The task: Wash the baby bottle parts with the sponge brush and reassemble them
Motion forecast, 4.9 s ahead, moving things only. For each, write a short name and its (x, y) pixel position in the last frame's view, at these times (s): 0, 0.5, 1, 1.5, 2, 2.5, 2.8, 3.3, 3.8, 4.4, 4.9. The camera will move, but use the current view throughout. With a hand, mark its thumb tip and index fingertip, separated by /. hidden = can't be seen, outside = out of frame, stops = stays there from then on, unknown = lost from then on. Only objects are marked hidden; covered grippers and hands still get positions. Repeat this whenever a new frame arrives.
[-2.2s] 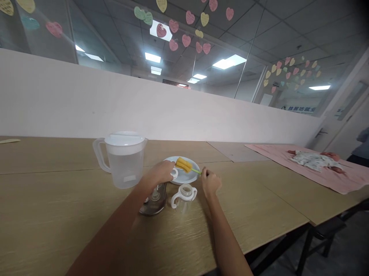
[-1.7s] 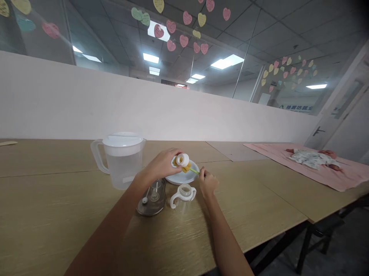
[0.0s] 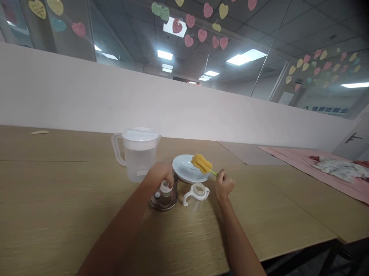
yellow sponge brush with green handle: (209, 169) (210, 168) (218, 162) (225, 158) (206, 163) (205, 166) (207, 165) (220, 168) (224, 171) (219, 173) (216, 172)
clear baby bottle with white handles: (197, 198) (197, 198) (200, 199) (194, 153) (184, 152) (193, 161) (183, 152) (198, 164) (200, 177) (196, 193) (196, 193)
right hand: (224, 170)/(217, 180) (225, 169)/(217, 179) (229, 168)/(219, 176) (231, 167)/(221, 171) (222, 167)/(219, 174) (216, 167)/(215, 176) (226, 168)/(223, 174) (224, 178)/(224, 176) (228, 180)/(228, 178) (225, 181)/(224, 178) (218, 181)/(218, 179)

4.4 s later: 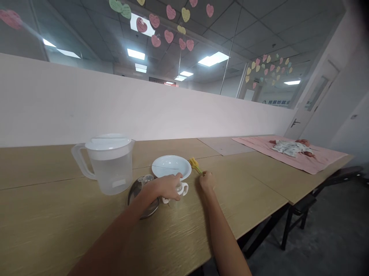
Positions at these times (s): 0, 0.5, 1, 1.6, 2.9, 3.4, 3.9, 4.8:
yellow sponge brush with green handle: (198, 169) (195, 169) (194, 166) (193, 161) stops
clear nipple with weighted straw: (144, 188) (144, 188) (144, 188) (144, 188) (144, 188) (144, 188) (143, 188) (173, 161)
thin wire straw brush: (170, 168) (170, 168) (169, 168) (182, 163) (185, 162) (187, 165) stops
left hand: (179, 199)/(183, 184) (169, 170)/(167, 161) (153, 171)/(156, 172) (174, 159)/(178, 159) (174, 159)/(178, 155) (146, 186)/(146, 185) (147, 189)/(146, 188) (171, 159)/(175, 162)
right hand: (204, 176)/(203, 174) (198, 178)/(198, 176) (200, 173)/(200, 172) (187, 168)/(184, 166) (191, 164)/(187, 165) (192, 164)/(191, 164) (193, 163)/(189, 165) (203, 159)/(199, 165)

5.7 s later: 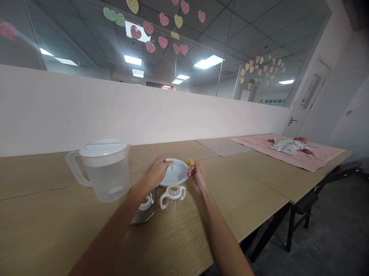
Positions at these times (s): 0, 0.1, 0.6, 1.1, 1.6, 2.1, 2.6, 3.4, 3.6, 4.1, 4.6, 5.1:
right hand: (197, 160)/(193, 169) (197, 160)/(193, 169) (197, 160)/(193, 169) (199, 160)/(193, 169) (199, 161)/(194, 169) (198, 161)/(193, 170) (198, 161)/(193, 169) (199, 161)/(194, 169) (198, 161)/(194, 169) (196, 161)/(192, 170) (207, 161)/(199, 169) (210, 162)/(202, 172)

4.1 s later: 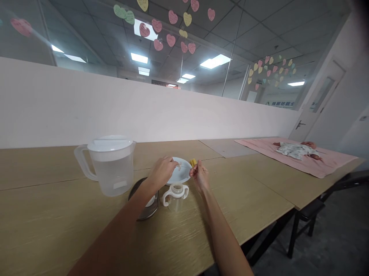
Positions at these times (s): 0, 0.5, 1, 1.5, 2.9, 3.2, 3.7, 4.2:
clear nipple with weighted straw: (178, 166) (175, 166) (178, 167) (183, 170) (185, 165) (187, 165) (175, 157) (167, 168)
left hand: (175, 166)/(179, 167) (173, 166)/(176, 168) (172, 171)/(177, 170) (176, 174)/(182, 172) (181, 167)/(184, 167) (182, 167)/(186, 167) (171, 158)/(175, 157) (166, 168)/(169, 170)
right hand: (200, 160)/(195, 169) (211, 161)/(202, 169) (214, 163)/(206, 171) (205, 161)/(198, 172) (205, 162)/(205, 174) (212, 164)/(212, 174) (211, 168)/(208, 176) (203, 169)/(198, 177)

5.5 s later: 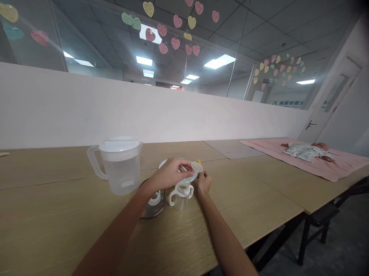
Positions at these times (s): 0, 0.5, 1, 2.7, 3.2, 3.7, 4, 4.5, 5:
white bottle collar ring: (155, 199) (155, 199) (155, 199) (155, 197) (157, 203) (163, 209) (164, 206) (162, 205) (175, 204)
clear nipple with weighted straw: (196, 167) (192, 161) (185, 181) hidden (180, 188) (180, 188) (180, 188) hidden hidden
left hand: (194, 174)/(196, 175) (191, 166)/(194, 165) (185, 182)/(185, 181) (149, 207)/(148, 203) (151, 206)/(156, 199) (157, 213)/(160, 217) (155, 214)/(157, 220) (152, 213)/(154, 218) (156, 220)/(161, 204)
right hand: (201, 169)/(198, 177) (201, 168)/(197, 176) (201, 169)/(197, 177) (156, 214)/(155, 197) (150, 205)/(150, 190) (158, 206)/(154, 204) (164, 201)/(156, 204) (162, 197)/(154, 203) (176, 216)/(166, 205)

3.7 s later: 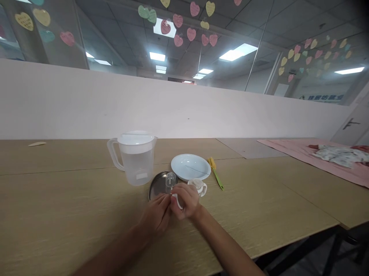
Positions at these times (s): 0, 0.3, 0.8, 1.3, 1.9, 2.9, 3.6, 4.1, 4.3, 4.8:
white bottle collar ring: (178, 202) (178, 200) (175, 199) (190, 199) (200, 178) (192, 180) stops
clear baby bottle with white handles: (197, 190) (197, 190) (197, 190) (197, 190) (191, 193) stops
clear nipple with weighted straw: (197, 182) (197, 182) hidden hidden hidden (194, 175) stops
left hand: (172, 205)/(175, 210) (171, 206)/(172, 211) (167, 204)/(168, 210) (171, 211)/(175, 196) (193, 196)/(186, 177) stops
right hand: (174, 199)/(170, 196) (180, 194)/(172, 197) (177, 190)/(170, 195) (192, 210)/(182, 198) (195, 179)/(202, 182) (200, 181)/(197, 182) (196, 180)/(195, 174) (199, 178)/(194, 174) (198, 176)/(193, 174) (198, 175)/(193, 175)

